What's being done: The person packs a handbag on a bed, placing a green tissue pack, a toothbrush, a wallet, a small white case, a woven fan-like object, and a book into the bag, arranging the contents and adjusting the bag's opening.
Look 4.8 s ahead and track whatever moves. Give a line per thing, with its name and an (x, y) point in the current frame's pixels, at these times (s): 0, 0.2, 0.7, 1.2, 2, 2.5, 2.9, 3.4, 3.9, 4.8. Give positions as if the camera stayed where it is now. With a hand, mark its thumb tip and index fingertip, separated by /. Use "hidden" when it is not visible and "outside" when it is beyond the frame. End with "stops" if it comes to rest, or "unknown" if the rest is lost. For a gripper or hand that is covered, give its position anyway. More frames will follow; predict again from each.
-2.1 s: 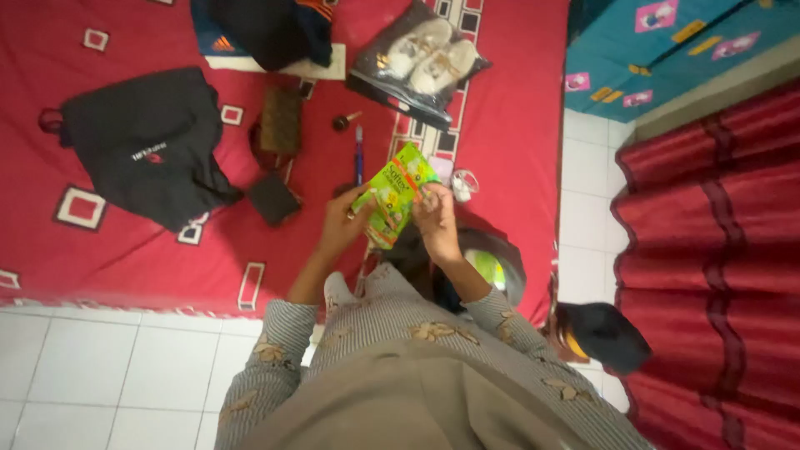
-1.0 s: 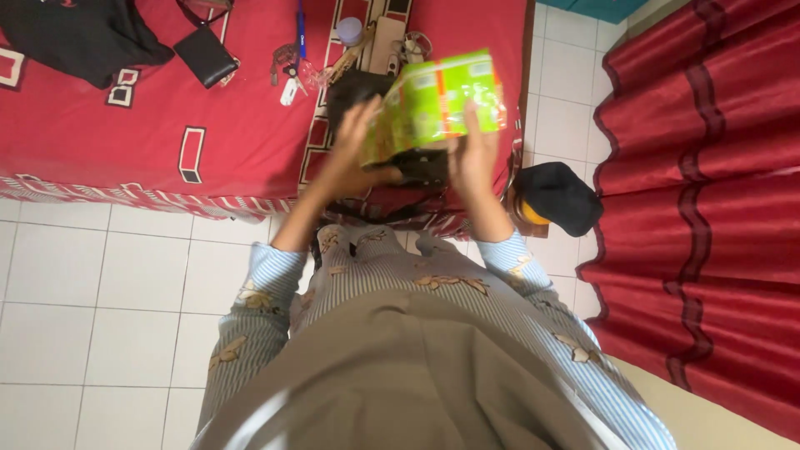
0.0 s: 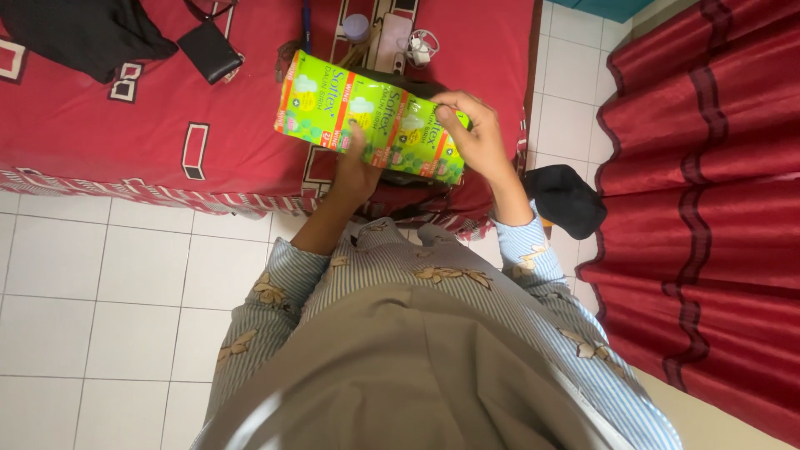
green strip of Softex sachets: (371, 120) (404, 134) (383, 114) (389, 117) (387, 116) (383, 116) (394, 114) (374, 134) (413, 135) (459, 95)
left hand: (355, 132)/(380, 117) (392, 139)/(397, 130) (307, 113)/(311, 90) (333, 128)/(323, 89) (325, 124)/(353, 106) (320, 125)/(336, 106) (314, 126)/(353, 106) (349, 134)/(384, 122) (411, 174)/(391, 115) (398, 122)/(386, 77)
right hand: (438, 111)/(435, 103) (430, 117)/(426, 96) (479, 123)/(486, 124) (541, 99)/(508, 113) (512, 122)/(519, 110) (521, 123)/(525, 108) (510, 113)/(516, 115) (425, 144)/(440, 107) (432, 131)/(430, 114) (460, 102)/(477, 76)

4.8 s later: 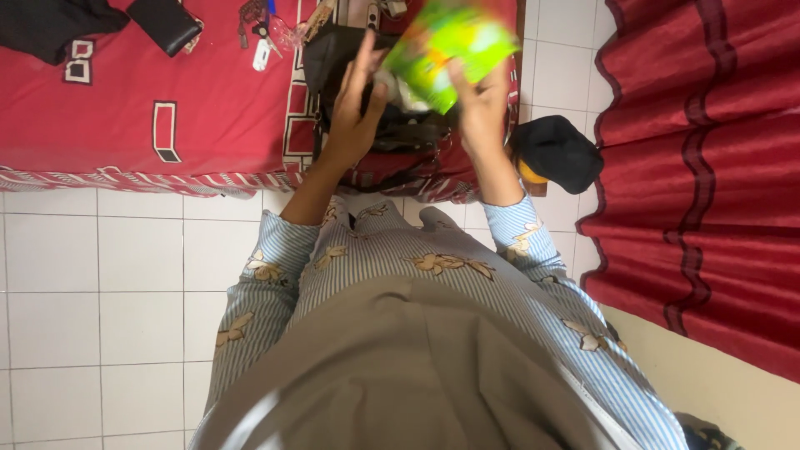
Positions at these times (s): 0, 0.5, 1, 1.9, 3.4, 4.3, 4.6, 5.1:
green strip of Softex sachets: (450, 53) (426, 4) outside outside outside outside outside outside
dark grey handbag: (381, 94) (373, 88) (378, 68) (373, 40) (367, 59) (367, 33) (366, 48) (361, 52)
left hand: (385, 88)/(368, 37) (375, 123)/(380, 107) (361, 132)/(366, 116) (361, 120)/(369, 104) (386, 48)/(390, 44) (383, 53)/(391, 35) (400, 102)/(409, 73) (397, 99)/(412, 80)
right hand: (451, 61)/(469, 30) (445, 72)/(464, 51) (408, 78)/(421, 51) (407, 41)/(420, 16) (393, 84)/(396, 72) (410, 72)/(412, 65) (428, 78)/(444, 69) (428, 75)/(437, 76)

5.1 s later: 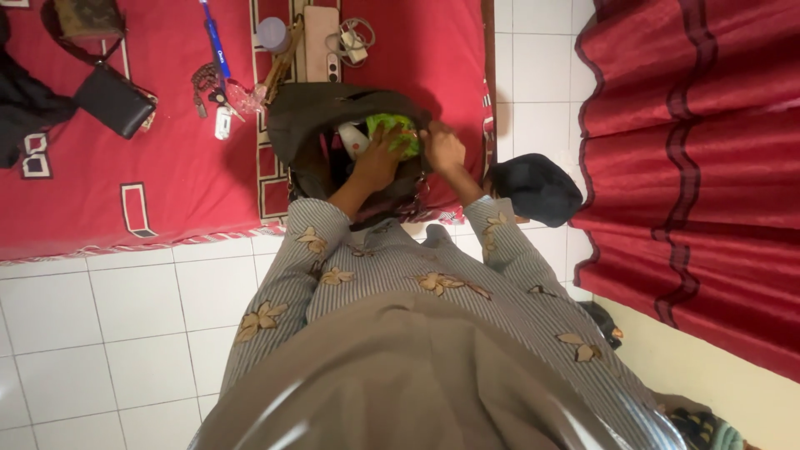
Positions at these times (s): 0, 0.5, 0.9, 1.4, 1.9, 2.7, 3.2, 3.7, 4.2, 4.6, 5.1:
green strip of Softex sachets: (394, 134) (386, 105) stops
dark grey handbag: (352, 148) (348, 144) (352, 152) (352, 147) (351, 155) (348, 238) (348, 238) (348, 238) (348, 238) (348, 238) (295, 151)
small round jar with lavender lid: (271, 32) (271, 32) (271, 32) (271, 32) (271, 32) (271, 32) (350, 84) (357, 88) (347, 114) (360, 117) (398, 90)
left hand: (393, 163)/(406, 143) (400, 202)/(400, 170) (396, 190)/(390, 176) (378, 185)/(383, 173) (395, 187)/(385, 174) (317, 143)/(281, 108) (327, 168)/(308, 135) (328, 172)/(315, 141) (357, 163)/(319, 122) (373, 146)/(340, 104) (320, 142)/(293, 117)
right hand: (422, 133)/(431, 132) (426, 156)/(444, 123) (440, 149)/(436, 124) (428, 131)/(419, 118) (398, 160)/(378, 157) (349, 98)/(341, 85) (357, 103)/(353, 79) (357, 107)/(354, 80) (344, 119)/(345, 95) (365, 132)/(357, 100) (419, 69)/(403, 72)

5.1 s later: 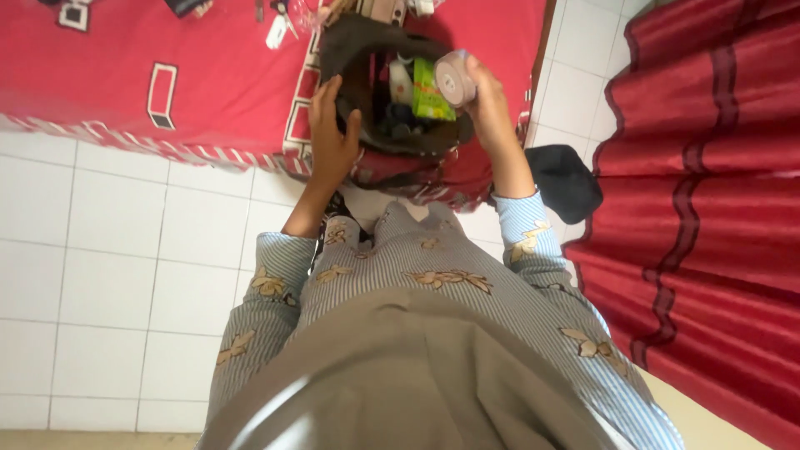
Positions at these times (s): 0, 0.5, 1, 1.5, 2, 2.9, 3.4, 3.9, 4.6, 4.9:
dark grey handbag: (398, 87) (384, 59) (390, 55) (383, 59) (381, 66) (384, 79) (400, 93) (393, 114) (406, 154) (406, 154)
small round jar with lavender lid: (456, 77) (441, 64) (396, 68) (374, 84) (373, 88) (370, 96) (459, 230) stops
left hand: (356, 110)/(337, 78) (353, 116)/(343, 86) (362, 136)/(364, 110) (376, 164)/(374, 136) (366, 153)/(365, 147) (366, 152)/(368, 136) (369, 159)/(370, 136) (362, 157)/(356, 134) (318, 158)/(316, 133) (317, 157)/(316, 134)
right hand: (476, 64)/(457, 64) (448, 73)/(453, 50) (387, 101)/(404, 72) (380, 125)/(381, 91) (380, 121)/(370, 104) (382, 133)/(377, 118) (391, 148)/(386, 131) (376, 144)/(371, 129) (333, 146)/(332, 134) (339, 148)/(337, 137)

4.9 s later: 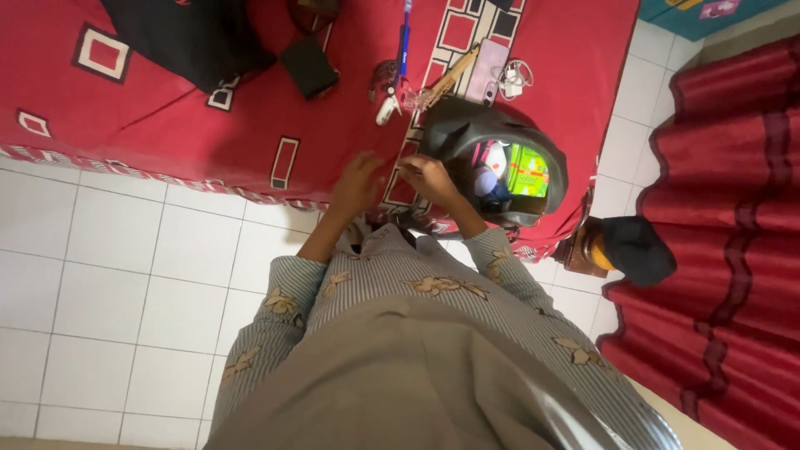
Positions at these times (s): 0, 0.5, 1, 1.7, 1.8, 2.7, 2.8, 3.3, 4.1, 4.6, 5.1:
blue toothbrush with head cap: (404, 44) (404, 44) (404, 44) (418, 55) (408, 70) (600, 204) (615, 229) outside outside outside (617, 245)
left hand: (380, 180)/(381, 159) (392, 156)/(388, 135) (380, 158)/(380, 137) (374, 159)/(377, 142) (376, 155)/(380, 138) (430, 136)/(442, 122) (440, 141)/(448, 125) (473, 174)/(480, 150) (480, 181)/(481, 166) (482, 187)/(486, 170) (447, 178)/(437, 174)
right hand: (401, 172)/(399, 162) (407, 142)/(405, 133) (406, 123)/(403, 109) (411, 115)/(417, 107) (404, 124)/(412, 111) (475, 178)/(473, 172) (483, 184)/(485, 179) (527, 203)/(532, 197) (545, 206)/(547, 198) (535, 210)/(537, 201) (523, 195)/(522, 190)

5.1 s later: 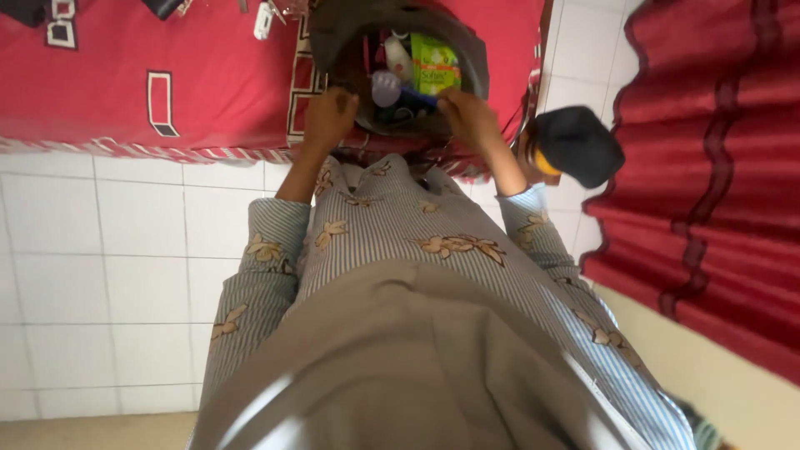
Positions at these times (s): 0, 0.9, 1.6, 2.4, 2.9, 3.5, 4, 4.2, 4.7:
green strip of Softex sachets: (435, 65) (435, 65) (435, 65) (435, 65) (435, 65) (435, 65) (435, 65) (435, 65) (391, 101)
dark grey handbag: (400, 69) (401, 61) (402, 65) (388, 79) (380, 93) (368, 89) (378, 76) stops
blue toothbrush with head cap: (414, 95) (400, 96) (362, 72) stops
left hand: (358, 95)/(349, 92) (357, 98)/(356, 109) (371, 106)/(355, 118) (381, 87)/(379, 99) (373, 115)/(354, 125) (344, 71)/(333, 63) (362, 76)/(355, 53) (367, 114)/(343, 83) (371, 112)/(347, 89)
right hand: (441, 104)/(441, 98) (422, 101)/(414, 97) (444, 70)/(446, 61) (444, 76)/(451, 74) (414, 89)/(423, 74) (396, 51)/(407, 53) (399, 51)/(409, 48) (388, 94)/(379, 65) (389, 115)/(373, 98)

